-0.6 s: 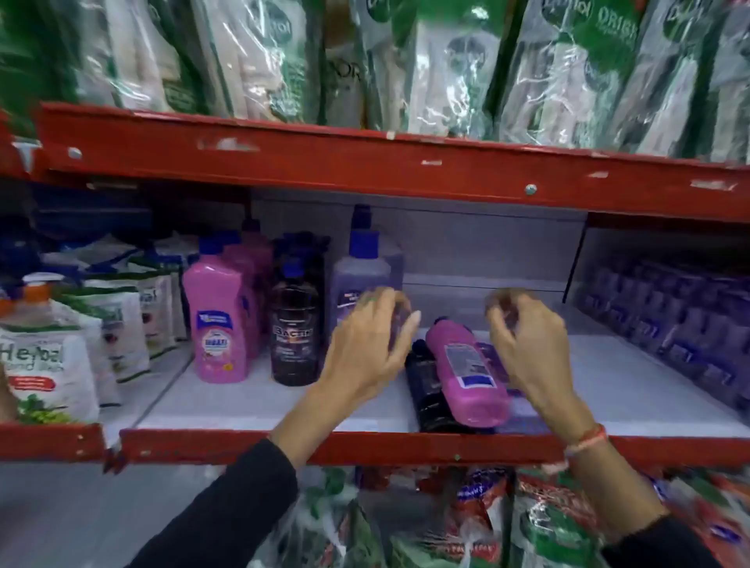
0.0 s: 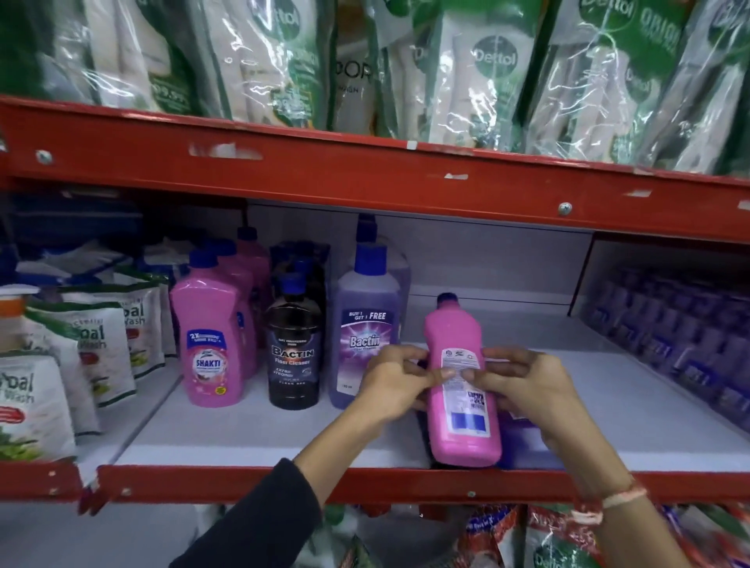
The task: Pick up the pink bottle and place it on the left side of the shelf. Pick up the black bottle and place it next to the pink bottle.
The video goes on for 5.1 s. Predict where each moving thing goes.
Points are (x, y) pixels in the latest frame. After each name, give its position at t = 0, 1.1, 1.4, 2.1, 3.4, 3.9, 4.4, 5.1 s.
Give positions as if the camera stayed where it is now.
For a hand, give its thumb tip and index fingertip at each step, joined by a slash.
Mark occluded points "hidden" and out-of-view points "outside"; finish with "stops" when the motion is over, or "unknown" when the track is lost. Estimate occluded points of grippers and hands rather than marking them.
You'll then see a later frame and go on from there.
pink Shakti cleaner bottle: (459, 384) (173, 367) (184, 367) (190, 356) stops
black Bactin cleaner bottle: (424, 424) (424, 424) (424, 424) (424, 424) (379, 381) (289, 374) (293, 381) (285, 371)
left hand: (453, 372)/(434, 358) (137, 372)/(149, 363) (169, 405)/(165, 357) (189, 402)/(153, 337) (370, 402)/(355, 352) (272, 387)/(264, 353) (288, 409)/(258, 343) (263, 400)/(251, 356)
right hand: (465, 380)/(477, 358) (169, 401)/(213, 355) (163, 427)/(182, 374) (192, 401)/(219, 337) (386, 398)/(409, 335) (297, 398)/(320, 359) (292, 428)/(307, 361) (323, 418)/(340, 359)

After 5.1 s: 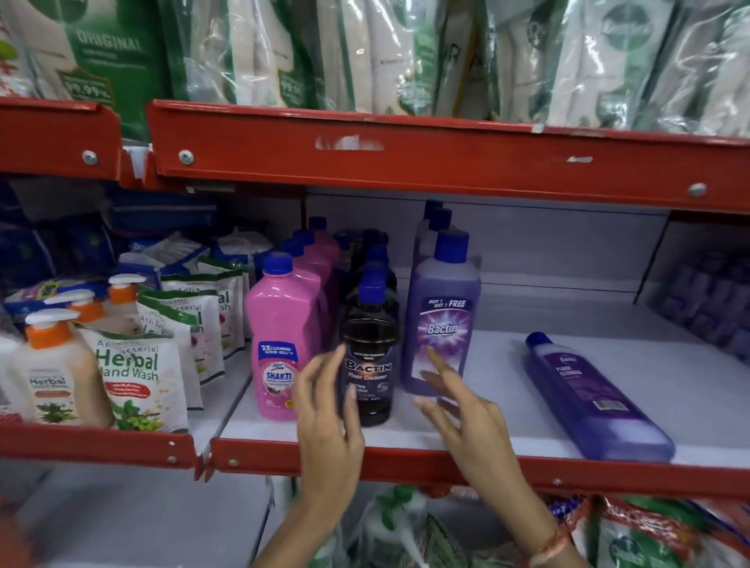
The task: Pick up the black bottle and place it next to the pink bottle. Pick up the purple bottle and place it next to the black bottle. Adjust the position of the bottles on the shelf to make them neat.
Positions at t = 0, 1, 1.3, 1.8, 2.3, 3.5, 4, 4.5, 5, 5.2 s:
pink Shakti cleaner bottle: (281, 338) (281, 338) (281, 338) (281, 338) (281, 338) (275, 350) (270, 362) stops
black Bactin cleaner bottle: (369, 356) (367, 356) (367, 356) (367, 356) (367, 356) (367, 356) (367, 356) (369, 355) (363, 379) (364, 379)
purple Bactin cleaner bottle: (594, 399) (550, 355) (477, 353) (485, 357) (465, 348) stops
left hand: (353, 383)/(343, 341) (558, 371)/(516, 319) (474, 384)/(444, 332) (460, 390)/(456, 377) (474, 397)/(431, 333) (168, 373)/(238, 313) (175, 388)/(224, 331) (349, 363)/(329, 321) (283, 406)/(330, 345) (298, 413)/(332, 356)
right hand: (411, 401)/(422, 345) (576, 363)/(581, 330) (498, 375)/(517, 329) (508, 384)/(506, 351) (492, 397)/(493, 355) (279, 366)/(304, 316) unknown

